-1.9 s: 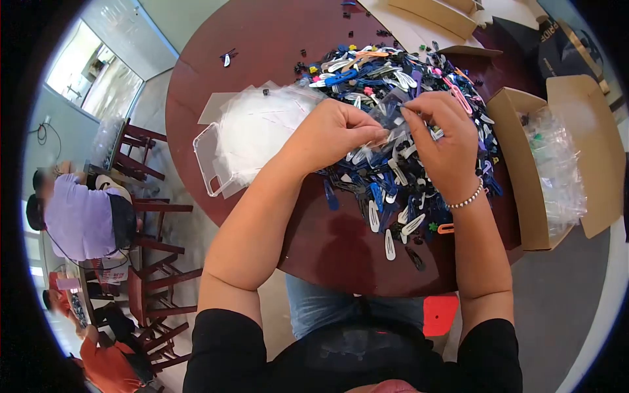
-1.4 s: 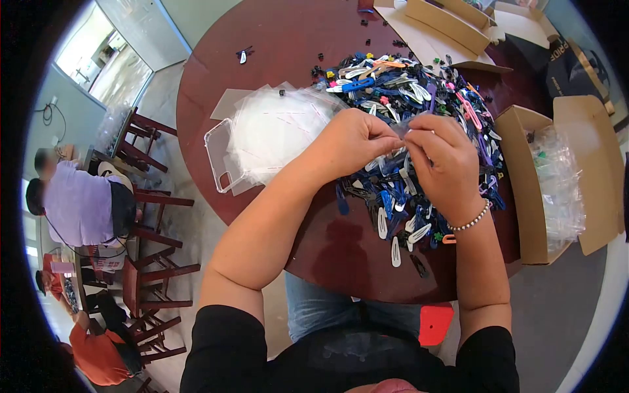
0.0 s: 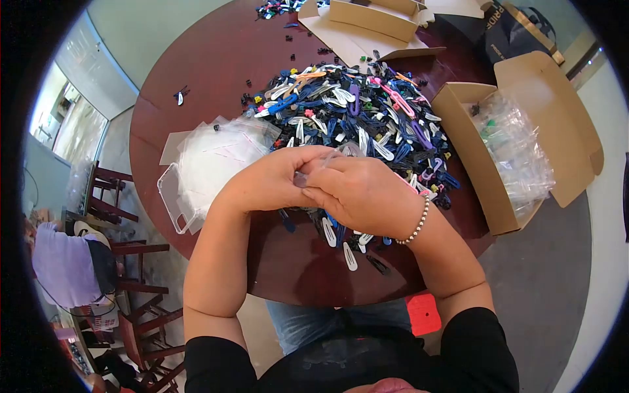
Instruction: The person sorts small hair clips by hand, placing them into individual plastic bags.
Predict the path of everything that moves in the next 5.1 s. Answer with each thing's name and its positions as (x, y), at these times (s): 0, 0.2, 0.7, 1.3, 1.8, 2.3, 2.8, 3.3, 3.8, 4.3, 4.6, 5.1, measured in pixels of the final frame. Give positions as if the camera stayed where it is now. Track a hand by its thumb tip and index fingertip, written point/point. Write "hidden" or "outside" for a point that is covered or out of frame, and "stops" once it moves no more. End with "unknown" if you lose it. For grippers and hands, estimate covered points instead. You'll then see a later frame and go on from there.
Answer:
small clear plastic bag: (329, 162) (328, 159) (335, 154) (334, 156) (336, 159) (335, 161) (326, 161) (339, 147) (333, 140) (312, 119) (313, 120) (317, 122)
left hand: (323, 206)/(339, 160) (328, 195)/(338, 165) (333, 183)/(332, 167) (336, 186)/(333, 168) (335, 188)/(336, 169) (336, 192)/(339, 170) (338, 194)/(346, 172) (339, 188)/(344, 170) (332, 166)/(342, 157) (322, 147)/(329, 142) stops
right hand: (317, 196)/(313, 188) (316, 187)/(312, 179) (457, 148)/(453, 141) (451, 162)/(448, 153) (449, 165)/(447, 155) (448, 159)/(447, 151) (341, 158)/(329, 151) (463, 174)/(458, 167) (388, 146)/(391, 136) (370, 151)/(365, 141) (365, 175)/(362, 164) (366, 149)/(377, 143)

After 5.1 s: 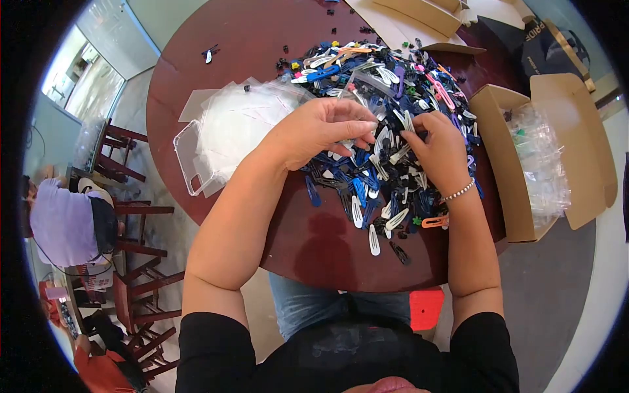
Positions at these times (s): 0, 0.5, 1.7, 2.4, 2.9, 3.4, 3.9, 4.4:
small clear plastic bag: (366, 95) (368, 98) (373, 106) (385, 114) (501, 89) (534, 138) hidden hidden
cream hair clip: hidden hidden (418, 129) (380, 133) hidden hidden hidden hidden
left hand: (371, 125)/(375, 124) (370, 126)/(373, 123) (377, 136)/(379, 130) (385, 152)/(402, 140) (383, 153)/(395, 138) (382, 161)/(394, 144) (350, 89)/(355, 93) (255, 50)/(267, 52)
right hand: (405, 133)/(418, 129) (402, 144)/(405, 135) (414, 138)/(416, 122) (412, 127)/(414, 105) (520, 99)/(518, 94) (537, 147)/(537, 150) (537, 129)/(547, 116) (297, 140)/(285, 125)

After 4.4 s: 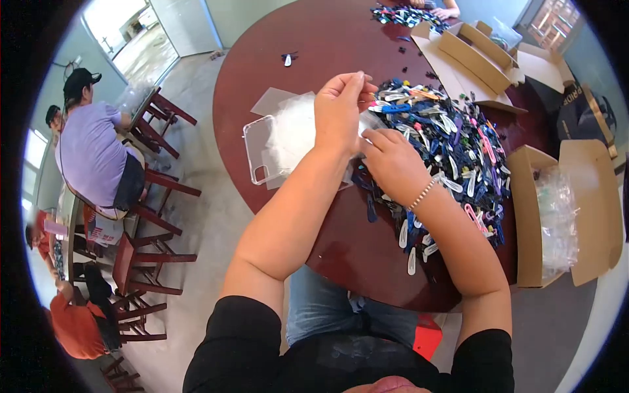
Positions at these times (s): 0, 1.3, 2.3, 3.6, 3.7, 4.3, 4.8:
small clear plastic bag: (366, 128) (430, 158) (451, 176) (436, 153) (436, 153) (443, 170) (437, 138)
left hand: (358, 74)/(367, 79) (426, 163)/(426, 165) (424, 185)/(434, 171) (431, 179)/(436, 166) (428, 180)/(433, 167) (435, 200)/(440, 184) (438, 169)/(433, 157)
right hand: (369, 161)/(363, 146) (461, 175)/(459, 161) (455, 187)/(448, 178) (424, 256)/(421, 244) (423, 255)/(420, 245) (459, 184)/(460, 172) (442, 220)/(440, 207)

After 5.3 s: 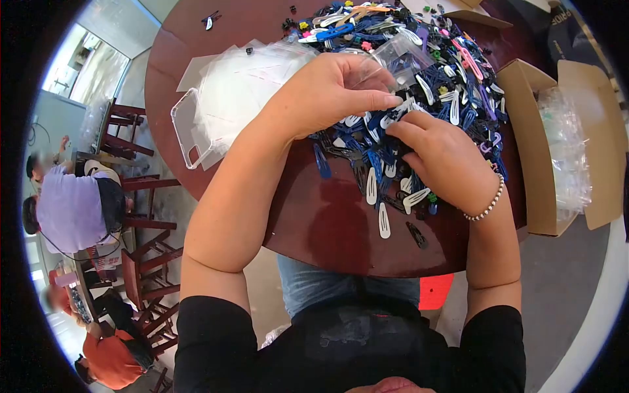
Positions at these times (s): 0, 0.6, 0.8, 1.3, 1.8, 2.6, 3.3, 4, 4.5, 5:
small clear plastic bag: (395, 61) (394, 65) (393, 64) (394, 67) (396, 67) (396, 70) (401, 77) (388, 49) (383, 43) (410, 95)
left hand: (395, 103)/(389, 90) (399, 106)/(391, 93) (396, 105)/(392, 92) (392, 106)/(393, 91) (391, 106)/(392, 91) (392, 109)/(393, 94) (390, 115)/(394, 95) (397, 93)/(391, 83) (388, 81)/(391, 80) (396, 140)/(408, 119)
right hand: (411, 150)/(397, 133) (409, 149)/(398, 133) (408, 153)/(398, 140) (402, 153)/(392, 139) (401, 149)/(396, 142) (404, 160)/(401, 145) (422, 127)/(425, 109) (417, 141)/(417, 132) (412, 162)/(409, 156) (440, 102)/(441, 90)

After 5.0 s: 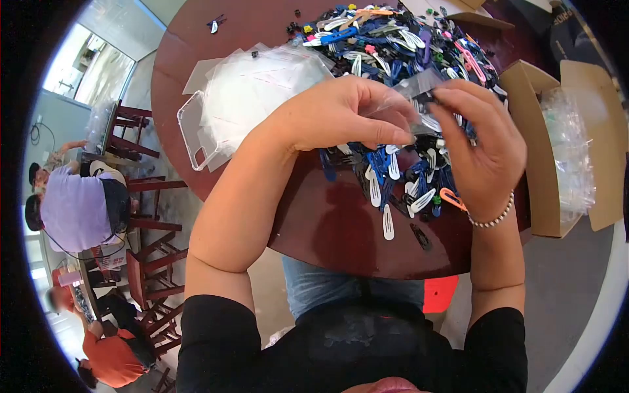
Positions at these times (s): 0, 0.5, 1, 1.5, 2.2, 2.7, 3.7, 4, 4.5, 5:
small clear plastic bag: (413, 98) (384, 49) (389, 55) (395, 58) (407, 86) (413, 80) (544, 68) (580, 113) hidden hidden
white snap hair clip: (395, 148) (395, 148) (394, 157) (393, 165) (477, 91) hidden hidden hidden hidden hidden
left hand: (399, 142)/(412, 122) (389, 80)/(393, 81) (392, 88)/(395, 87) (396, 94)/(395, 92) (402, 126)/(409, 108) (413, 106)/(422, 112) (406, 128)/(412, 111) (409, 129)/(413, 114) (404, 99)/(404, 95) (311, 14)/(324, 23)
right hand: (442, 105)/(443, 93) (409, 150)/(404, 141) (408, 170)/(400, 164) (406, 164)/(402, 157) (462, 96)/(470, 81) (440, 90)/(451, 58) (558, 81)/(557, 78) (601, 114)/(600, 110) (573, 149)/(588, 138) (333, 149)/(321, 125)

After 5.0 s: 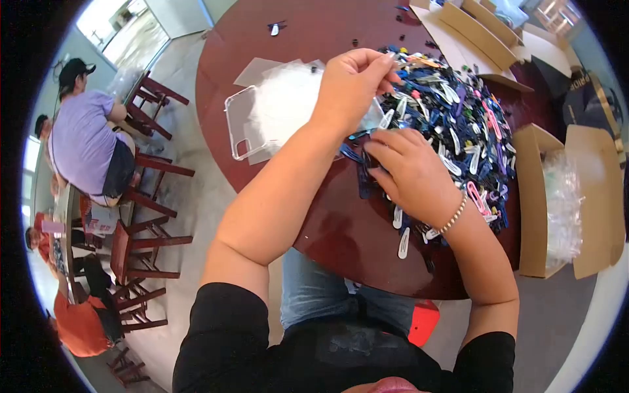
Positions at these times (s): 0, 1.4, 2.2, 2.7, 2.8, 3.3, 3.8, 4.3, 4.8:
small clear plastic bag: (368, 120) (448, 140) (440, 136) (466, 123) (468, 125) (435, 157) (454, 169) (443, 165) (439, 147)
left hand: (391, 56)/(396, 66) (436, 139)/(432, 149) (440, 132)/(420, 147) (427, 98)/(418, 114) (433, 109)/(428, 98) (427, 174)/(434, 158) (420, 204)/(446, 177) (419, 198)/(435, 179) (428, 178)/(434, 160)
right hand: (377, 172)/(373, 150) (477, 149)/(472, 131) (432, 178)/(430, 152) (469, 153)/(469, 150) (470, 155)/(468, 151) (448, 166)/(436, 157) (422, 218)/(416, 174) (422, 208)/(424, 176) (508, 222)/(513, 209)

